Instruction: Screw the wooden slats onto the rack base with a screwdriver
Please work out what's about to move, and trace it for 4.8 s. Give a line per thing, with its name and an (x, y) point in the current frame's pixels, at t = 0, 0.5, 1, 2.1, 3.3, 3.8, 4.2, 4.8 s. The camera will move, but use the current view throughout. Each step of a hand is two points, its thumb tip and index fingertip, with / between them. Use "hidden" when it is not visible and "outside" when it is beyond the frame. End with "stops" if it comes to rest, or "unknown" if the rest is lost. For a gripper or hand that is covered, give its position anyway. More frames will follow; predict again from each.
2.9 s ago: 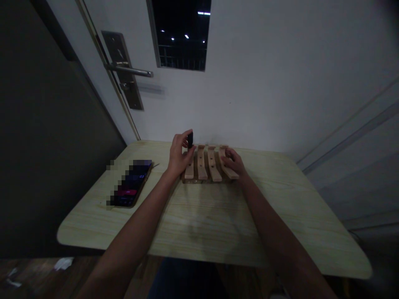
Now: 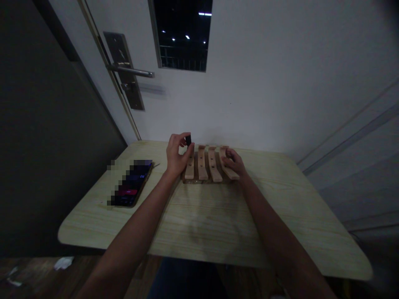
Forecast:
left hand: (194, 144)/(190, 134) (195, 146)/(192, 134) (194, 146)/(196, 133) (196, 148)/(193, 132) (198, 148)/(193, 133) (194, 146)/(190, 136) (195, 147)/(191, 146) (194, 146)/(189, 132)

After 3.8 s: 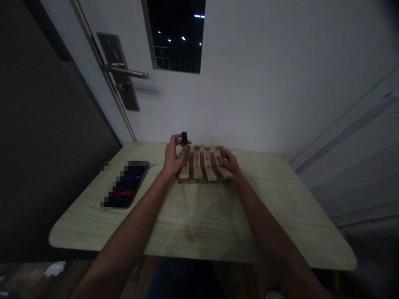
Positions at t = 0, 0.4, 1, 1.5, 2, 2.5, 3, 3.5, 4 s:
left hand: (189, 147)/(185, 138) (190, 148)/(187, 147) (189, 147)/(184, 133) stops

